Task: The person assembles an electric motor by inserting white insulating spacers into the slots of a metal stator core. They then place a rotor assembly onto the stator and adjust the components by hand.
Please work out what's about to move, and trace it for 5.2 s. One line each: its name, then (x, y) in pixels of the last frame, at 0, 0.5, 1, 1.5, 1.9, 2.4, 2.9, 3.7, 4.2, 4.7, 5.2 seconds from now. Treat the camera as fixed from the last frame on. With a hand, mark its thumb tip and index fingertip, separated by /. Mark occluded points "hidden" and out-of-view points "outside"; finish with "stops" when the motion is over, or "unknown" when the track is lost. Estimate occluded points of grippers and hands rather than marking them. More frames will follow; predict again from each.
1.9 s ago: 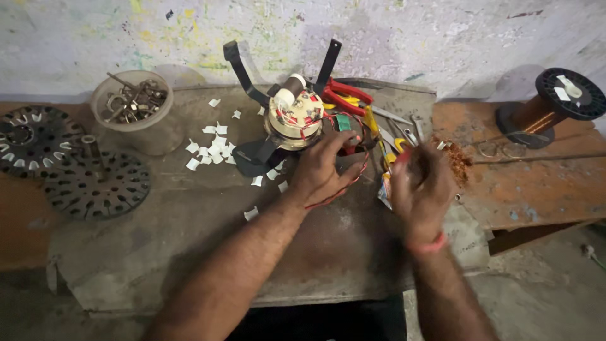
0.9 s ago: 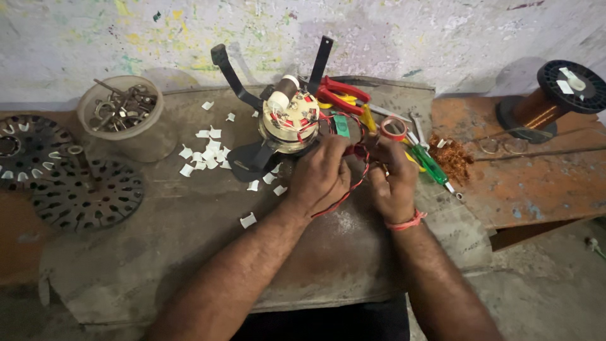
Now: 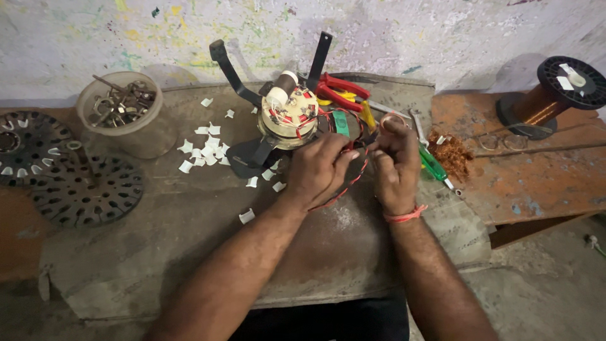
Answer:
fan motor with black blades and brackets: (289, 117) (289, 117) (289, 117) (289, 117) (292, 117) (293, 118) (297, 119) (296, 118) (326, 109) (303, 121) (297, 107)
left hand: (355, 153)/(346, 144) (345, 143)/(343, 138) (352, 154)/(348, 136) (240, 157)/(246, 143) (253, 93)/(254, 92) (264, 98)/(273, 99) (267, 104)/(271, 100) (256, 93)/(262, 87) (249, 91)/(253, 77) (206, 70)/(213, 111) (214, 70)/(263, 87)
right hand: (381, 155)/(389, 125) (355, 160)/(355, 142) (364, 153)/(364, 138) (343, 164)/(358, 136) (338, 162)/(353, 135) (332, 165)/(337, 137) (336, 167)/(334, 142) (338, 165)/(347, 147) (412, 136)/(403, 119) (393, 111)/(361, 113) (379, 135)/(364, 126)

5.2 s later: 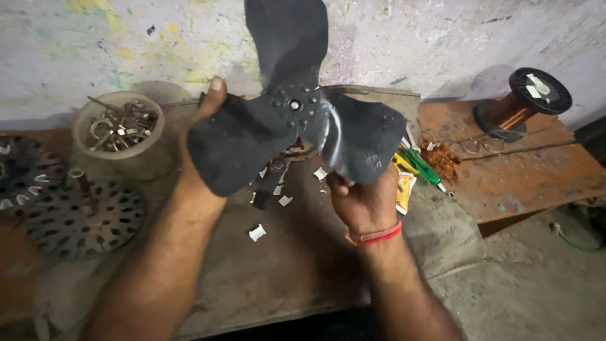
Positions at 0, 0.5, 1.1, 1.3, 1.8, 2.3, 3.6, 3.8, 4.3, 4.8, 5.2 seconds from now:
fan motor with black blades and brackets: (295, 121) (299, 138) (294, 142) (293, 141) (291, 140) (290, 141) (522, 119) (592, 135) outside outside (476, 312)
left hand: (218, 89)/(264, 104) (237, 118)/(246, 121) (244, 118)/(225, 120) (243, 116)/(229, 112) (241, 116)/(235, 116) (240, 111)/(236, 120) (236, 98)/(226, 81) (239, 100)/(234, 91) (245, 104)/(241, 101) (259, 112)/(256, 107) (263, 120)/(259, 119)
right hand: (371, 144)/(357, 136) (366, 160)/(359, 161) (359, 133)/(367, 112) (339, 139)/(355, 116) (428, 142)/(402, 149) (325, 174)/(336, 148) (545, 156)/(542, 149) (604, 170)/(594, 152) outside (542, 320)/(533, 318) (474, 318)/(469, 319)

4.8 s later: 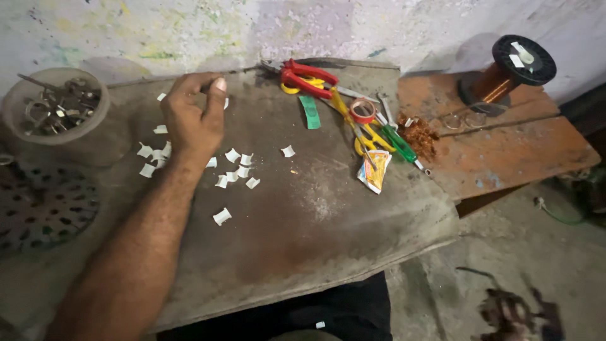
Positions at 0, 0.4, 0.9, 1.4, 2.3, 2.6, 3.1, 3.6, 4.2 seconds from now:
fan motor with black blades and brackets: (507, 314) (455, 282) (432, 286) (420, 291) hidden hidden hidden hidden hidden
slotted metal stator core with shaft: (40, 206) (40, 206) (40, 206) (40, 206) (19, 208) (184, 165) (244, 119) (243, 122) (240, 118)
green sandpaper strip: (310, 112) (310, 112) (310, 112) (310, 112) (296, 94) (292, 90) (285, 83) (258, 65) hidden
left hand: (221, 83)/(218, 78) (227, 93)/(223, 92) (227, 94)/(222, 93) (208, 87)/(206, 81) (19, 181)/outside (179, 137)/(172, 113) (225, 68)/(218, 55) (238, 89)/(225, 86) (239, 85)/(229, 87)
right hand: (516, 288)/(508, 286) (453, 288)/(449, 288) (414, 286)/(412, 289) (412, 285)/(412, 289) (284, 104)/(300, 93) (297, 94)/(302, 91) (294, 98)/(299, 95) (274, 75)/(273, 63) (264, 108)/(268, 99)

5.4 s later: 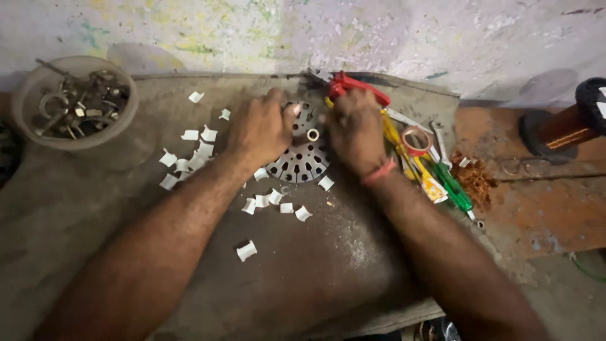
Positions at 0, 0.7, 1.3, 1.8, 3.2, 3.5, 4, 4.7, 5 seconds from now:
right hand: (325, 118)/(332, 107) (321, 130)/(330, 120) (319, 142)/(325, 136) (324, 122)/(336, 123) (321, 137)/(328, 134) (322, 128)/(330, 126) (318, 140)/(323, 136) (316, 147)/(324, 143) (310, 152)/(310, 147)

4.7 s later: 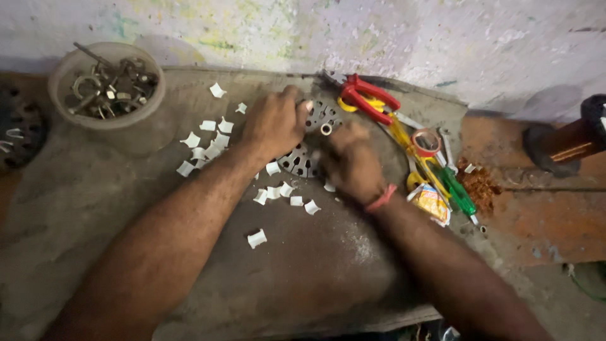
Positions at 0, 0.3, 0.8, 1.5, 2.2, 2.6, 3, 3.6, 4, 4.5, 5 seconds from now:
left hand: (308, 105)/(296, 99) (308, 104)/(297, 98) (307, 107)/(295, 102) (308, 104)/(298, 98) (309, 106)/(297, 100) (308, 108)/(297, 103) (309, 109)/(297, 105) (308, 110)/(297, 104) (307, 109)/(305, 97) (298, 118)/(306, 89) (310, 107)/(302, 83)
right hand: (327, 146)/(335, 143) (321, 151)/(322, 146) (335, 131)/(343, 133) (323, 151)/(335, 148) (326, 155)/(332, 150) (334, 139)/(343, 139) (342, 134)/(351, 138) (339, 133)/(342, 128) (343, 132)/(354, 128) (369, 113)/(377, 112) (360, 121)/(362, 113)

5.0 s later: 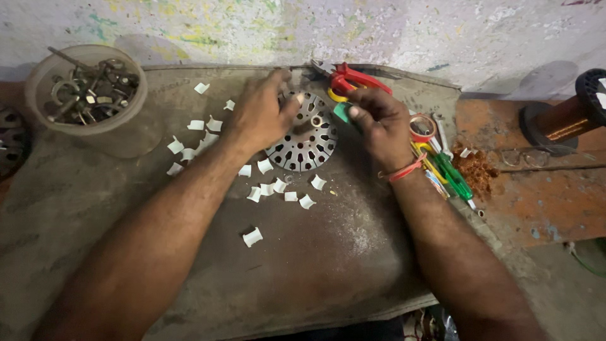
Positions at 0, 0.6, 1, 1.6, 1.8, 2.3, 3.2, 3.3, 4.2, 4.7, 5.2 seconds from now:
left hand: (298, 100)/(288, 75) (302, 99)/(287, 94) stops
right hand: (349, 111)/(350, 103) (325, 121)/(333, 118) (317, 142)/(324, 137) (311, 144)/(305, 132) (323, 124)/(326, 118) (314, 140)/(315, 132) (317, 143)/(320, 136) (316, 143)/(318, 139) (314, 142)/(320, 139) (321, 132)/(323, 130) (322, 135)/(327, 129)

